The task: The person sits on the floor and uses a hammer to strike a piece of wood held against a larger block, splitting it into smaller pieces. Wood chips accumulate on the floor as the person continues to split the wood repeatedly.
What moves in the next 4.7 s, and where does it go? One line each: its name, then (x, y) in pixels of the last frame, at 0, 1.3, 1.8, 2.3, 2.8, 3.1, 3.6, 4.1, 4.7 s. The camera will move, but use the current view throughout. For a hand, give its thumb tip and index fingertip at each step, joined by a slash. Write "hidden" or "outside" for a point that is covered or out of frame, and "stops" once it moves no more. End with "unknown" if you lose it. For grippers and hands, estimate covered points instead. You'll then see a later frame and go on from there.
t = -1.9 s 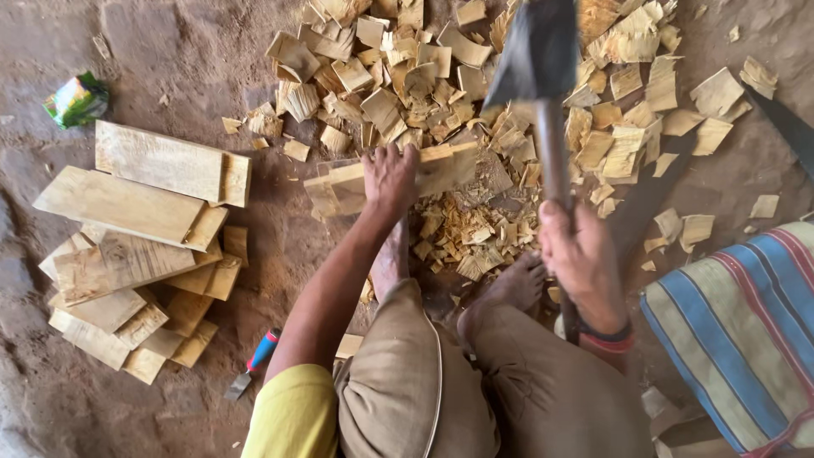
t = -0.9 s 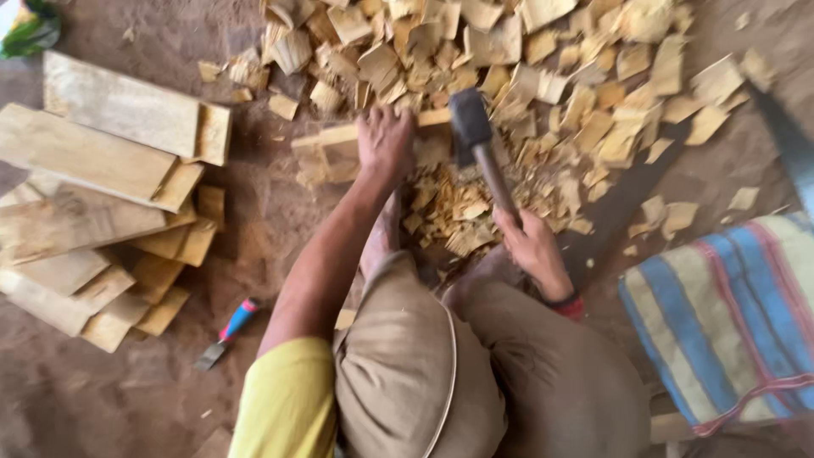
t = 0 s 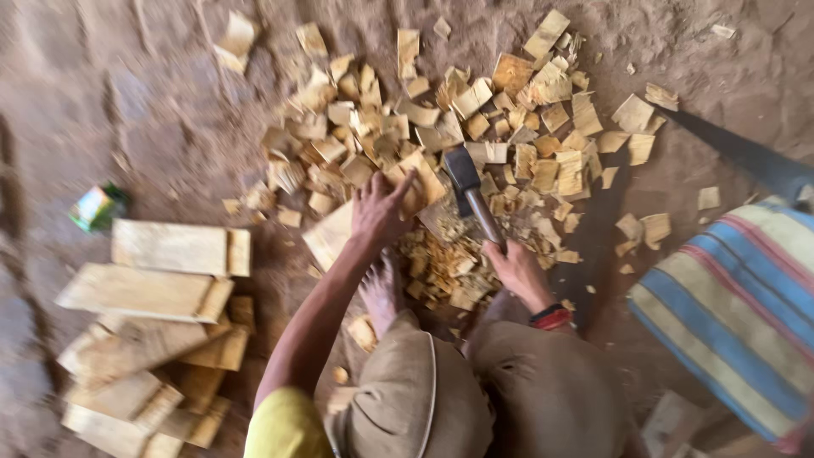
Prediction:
adze hammer with dark head and wooden handle: (477, 204) (485, 200) (480, 205) (483, 208) (463, 174) (497, 141) (479, 193) (467, 180) (464, 185)
wooden board with notched ends: (375, 210) (357, 218) (361, 212) (379, 225) (375, 227) (381, 227) (380, 224) (374, 229) (375, 229)
left hand: (413, 229)/(409, 169) (364, 217)/(325, 191) (382, 222)/(389, 204) (396, 230)/(393, 198) (388, 230)/(389, 206) (392, 229)/(392, 199) (388, 229)/(392, 198) (388, 226)/(388, 199) (389, 235)/(390, 205)
right hand: (488, 244)/(497, 261) (494, 239)/(503, 258) (490, 248)/(497, 267) (495, 248)/(496, 264) (484, 219)/(482, 234) (519, 206)/(514, 223) (493, 238)/(493, 254) (479, 221)/(481, 241) (479, 228)/(481, 244)

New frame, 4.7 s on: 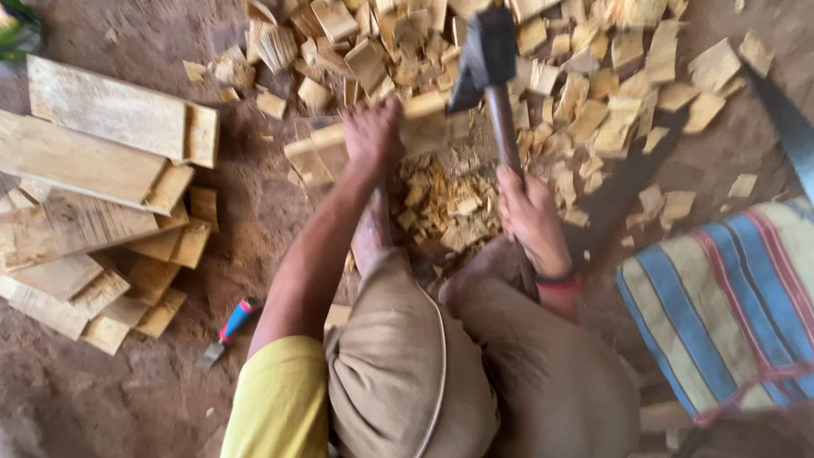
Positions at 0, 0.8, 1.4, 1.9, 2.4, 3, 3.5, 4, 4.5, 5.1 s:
adze hammer with dark head and wooden handle: (500, 112) (496, 125) (493, 110) (588, 100) (686, 75) (604, 104) (555, 82) (520, 102) (539, 105) (582, 101)
right hand: (503, 170)/(499, 189) (505, 185)/(497, 203) (495, 165)/(489, 185) (560, 144)/(550, 168) (653, 131)/(623, 162) (592, 161)/(580, 184) (554, 154)/(545, 171) (520, 164)/(515, 183) (535, 156)/(522, 182) (571, 145)/(551, 176)

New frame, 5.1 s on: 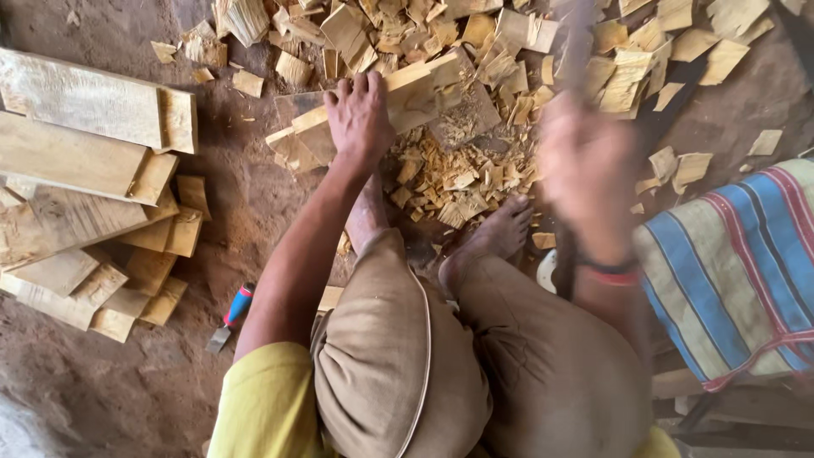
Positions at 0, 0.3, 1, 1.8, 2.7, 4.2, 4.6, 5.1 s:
adze hammer with dark head and wooden handle: (576, 57) (503, 75) (582, 63) (597, 65) (499, 94) (509, 104) (512, 104) (505, 108)
wooden board with notched ends: (364, 109) (366, 114) (364, 107) (365, 111) (365, 111) (368, 94) (381, 93) (373, 111)
left hand: (370, 122)/(374, 79) (372, 124)/(378, 79) (367, 119)/(376, 77) (371, 119)/(377, 76) (375, 121)/(380, 76) (391, 127)/(372, 49) (393, 134)/(377, 71) (403, 116)/(390, 100)
right hand: (564, 108)/(544, 143) (513, 145)/(503, 161) (572, 123)/(559, 142) (575, 123)/(562, 148) (497, 150)/(494, 174) (505, 158)/(505, 178) (509, 158)/(507, 183) (503, 161)/(499, 181)

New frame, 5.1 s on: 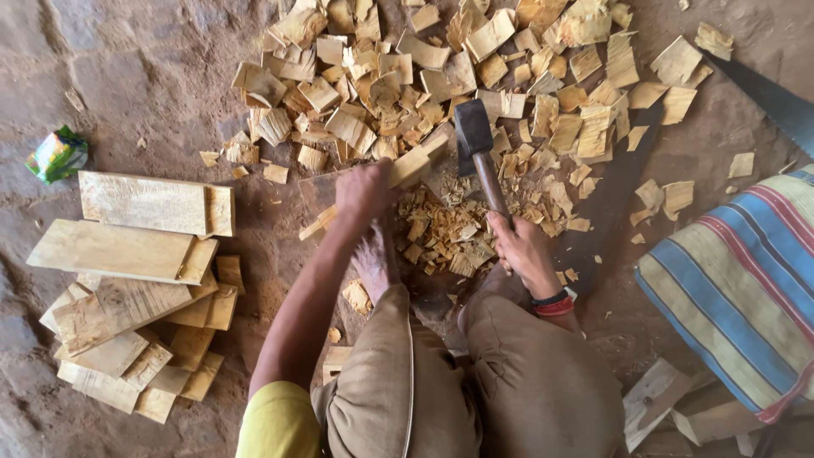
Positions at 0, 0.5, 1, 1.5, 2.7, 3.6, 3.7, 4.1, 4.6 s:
adze hammer with dark head and wooden handle: (486, 172) (506, 133) (484, 125) (460, 158) (455, 141) (517, 114) (548, 87) (471, 162) (451, 158)
left hand: (401, 188)/(389, 176) (378, 187)/(381, 158) (381, 186)/(381, 153) (382, 190)/(379, 152) (377, 193)/(378, 154) (385, 196)/(377, 156) (381, 196)/(377, 157) (378, 197)/(376, 163) (374, 196)/(374, 162)
right hand: (491, 216)/(492, 234) (517, 197)/(516, 207) (495, 176)/(495, 195) (472, 196)/(475, 212) (472, 184)/(478, 203) (521, 168)/(518, 187) (544, 142)/(537, 162) (481, 208)/(482, 223) (461, 203)/(463, 210)

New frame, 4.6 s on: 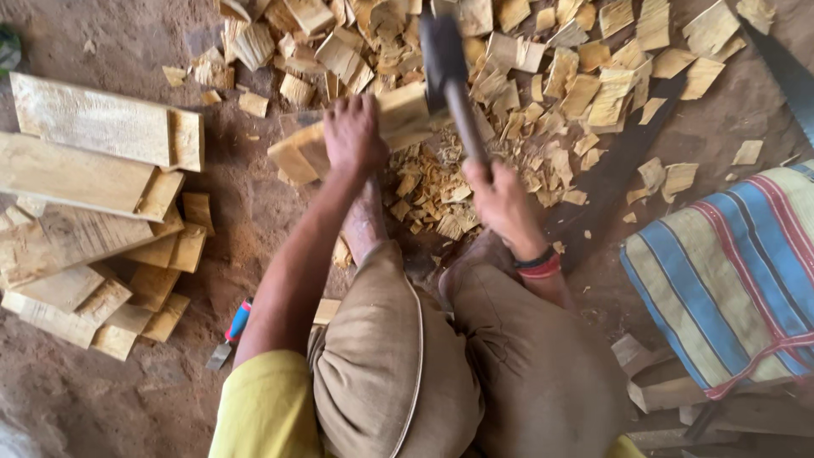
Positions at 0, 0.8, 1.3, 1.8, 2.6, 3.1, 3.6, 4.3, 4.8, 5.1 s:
adze hammer with dark head and wooden handle: (460, 108) (487, 114) (473, 115) (482, 112) (494, 119) (487, 126) (491, 125) (485, 121) (486, 137) (486, 148)
wooden board with notched ends: (357, 132) (362, 128) (359, 122) (354, 120) (355, 129) (357, 127) (357, 123) (358, 115) (367, 125) (363, 121)
left hand: (366, 143)/(370, 103) (373, 141)/(373, 93) (394, 154)/(372, 76) (404, 131)/(373, 63) (432, 50)/(426, 18) (424, 142)/(407, 63) (405, 35)/outside (385, 110)/(397, 56) (392, 127)/(387, 98) (395, 136)/(379, 105)
right hand: (466, 160)/(465, 169) (488, 175)/(488, 196) (482, 166)/(485, 189) (488, 160)/(493, 183) (502, 171)/(502, 190) (494, 178)/(498, 191) (499, 174)/(499, 189) (485, 167)/(479, 175) (485, 178)/(482, 185) (491, 208)/(492, 208)

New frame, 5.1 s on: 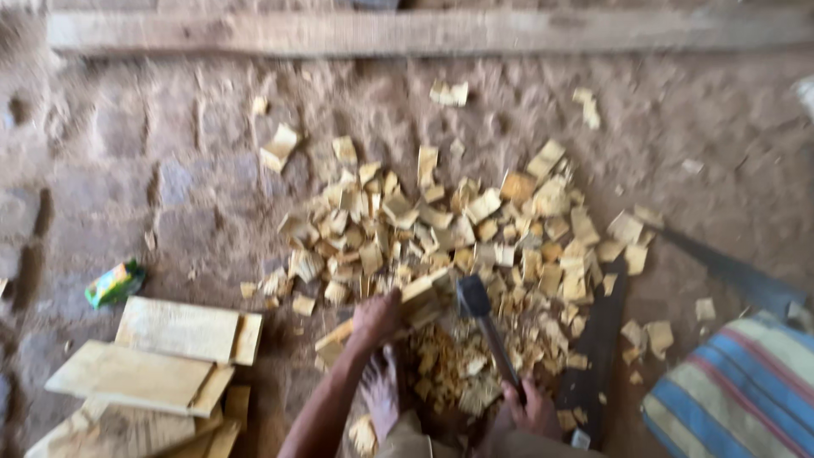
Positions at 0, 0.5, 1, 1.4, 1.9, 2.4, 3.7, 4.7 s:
adze hammer with dark head and wooden handle: (488, 328) (475, 314) (464, 294) (506, 250) (493, 259) (469, 302) (483, 271) (467, 282)
left hand: (412, 326)/(397, 303) (388, 332)/(396, 289) stops
right hand: (504, 382)/(506, 383) (496, 366)/(495, 373) (487, 350)/(482, 356) (524, 327)/(517, 334) (512, 324)/(508, 341) (489, 358)/(487, 365) (502, 328)/(499, 341) (488, 332)/(488, 348)

